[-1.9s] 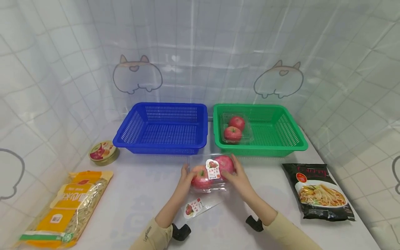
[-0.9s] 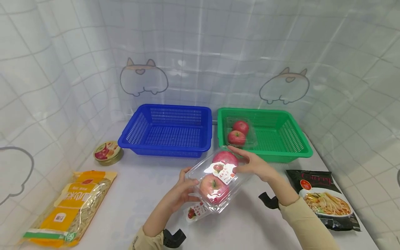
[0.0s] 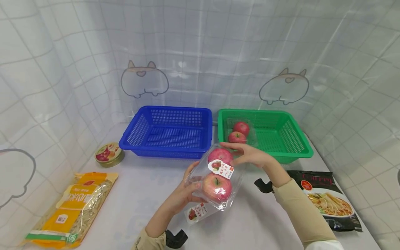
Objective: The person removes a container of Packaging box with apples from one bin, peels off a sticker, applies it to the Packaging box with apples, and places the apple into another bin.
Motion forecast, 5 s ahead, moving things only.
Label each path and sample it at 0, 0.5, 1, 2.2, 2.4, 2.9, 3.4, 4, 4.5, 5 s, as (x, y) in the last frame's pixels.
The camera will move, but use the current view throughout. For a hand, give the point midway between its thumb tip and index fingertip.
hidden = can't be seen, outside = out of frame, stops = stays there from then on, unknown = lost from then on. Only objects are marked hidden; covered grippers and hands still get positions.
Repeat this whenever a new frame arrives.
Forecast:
clear plastic box of two apples: (217, 175) (208, 161) (197, 143) (192, 130) (190, 128) (191, 128) (189, 131) stops
left hand: (194, 173) (186, 164) (176, 150) (174, 134) (170, 133) (157, 135) (133, 142) (131, 143) stops
right hand: (220, 154) (222, 138) (210, 146) (201, 133) (199, 132) (196, 131) (194, 132) stops

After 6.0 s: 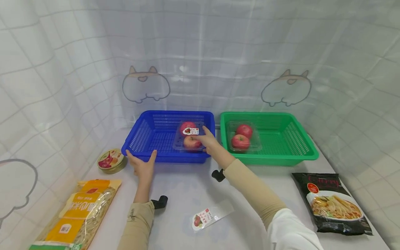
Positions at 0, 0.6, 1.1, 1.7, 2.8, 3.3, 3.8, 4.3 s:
left hand: (133, 150) (137, 150) (163, 148) (216, 150) (226, 148) stops
right hand: (192, 132) (208, 132) (226, 131) (254, 130) (251, 134) (250, 139) (251, 136) (252, 131)

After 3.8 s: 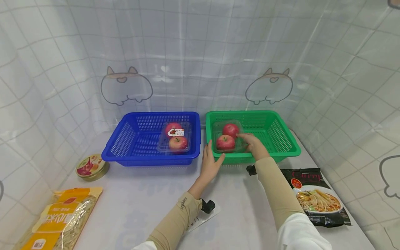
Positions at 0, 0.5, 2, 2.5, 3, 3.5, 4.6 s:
clear plastic box of two apples: (229, 137) (229, 136) (226, 127) (221, 131) (217, 132) (213, 137) (213, 152)
left hand: (212, 147) (212, 147) (205, 133) (199, 134) (195, 134) (186, 136) (182, 147)
right hand: (237, 135) (238, 130) (238, 126) (230, 133) (229, 136) (243, 121) (231, 147)

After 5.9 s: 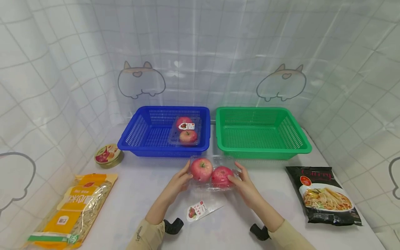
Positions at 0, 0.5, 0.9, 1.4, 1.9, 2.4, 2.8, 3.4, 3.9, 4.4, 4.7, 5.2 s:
white fruit label sticker: (197, 210) (197, 210) (197, 210) (197, 210) (197, 210) (200, 213) (202, 211) (192, 207) (183, 198) (207, 179) (212, 169) (213, 163)
clear sticker backing strip: (206, 207) (206, 207) (206, 207) (206, 207) (206, 207) (206, 216) (208, 215) (205, 216) (203, 215) (208, 214) stops
left hand: (186, 169) (186, 168) (185, 169) (179, 178) (190, 214) (193, 218) (199, 218) (189, 213) (182, 201) (197, 191) (201, 181) (201, 162)
right hand: (227, 171) (225, 170) (226, 169) (205, 195) (200, 215) (203, 217) (203, 218) (205, 219) (201, 219) (203, 187) (207, 173) (208, 167)

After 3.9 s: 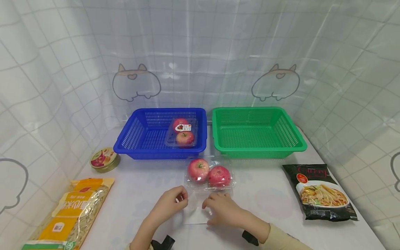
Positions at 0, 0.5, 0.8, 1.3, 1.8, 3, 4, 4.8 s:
white fruit label sticker: (181, 199) (205, 180) (210, 170) (210, 164) (209, 166) (209, 167) stops
left hand: (181, 203) (195, 192) (199, 182) (198, 163) (198, 164) (201, 168) (189, 164) (187, 166)
right hand: (200, 220) (200, 188) (205, 174) (206, 168) (208, 166) (206, 168) (222, 161) (221, 165)

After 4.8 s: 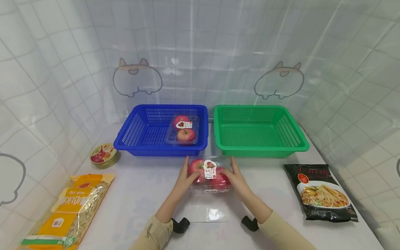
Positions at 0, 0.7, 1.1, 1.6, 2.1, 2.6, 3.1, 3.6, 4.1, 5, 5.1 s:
clear plastic box of two apples: (210, 175) (215, 171) (216, 168) (218, 171) (221, 171) (220, 172) (203, 155) (191, 145) (181, 138) (162, 124) (160, 124)
white fruit label sticker: (210, 169) (216, 166) (217, 161) (219, 163) (222, 164) (220, 165) (203, 147) (191, 138) (181, 131) (163, 118) (161, 117)
left hand: (188, 164) (188, 163) (188, 159) (189, 158) (195, 165) (194, 164) (178, 154) (166, 147) (153, 139) (113, 144) (113, 145)
right hand: (222, 164) (230, 156) (230, 151) (229, 147) (226, 143) (221, 143) (223, 133) (202, 142) (191, 136) (171, 122) (168, 122)

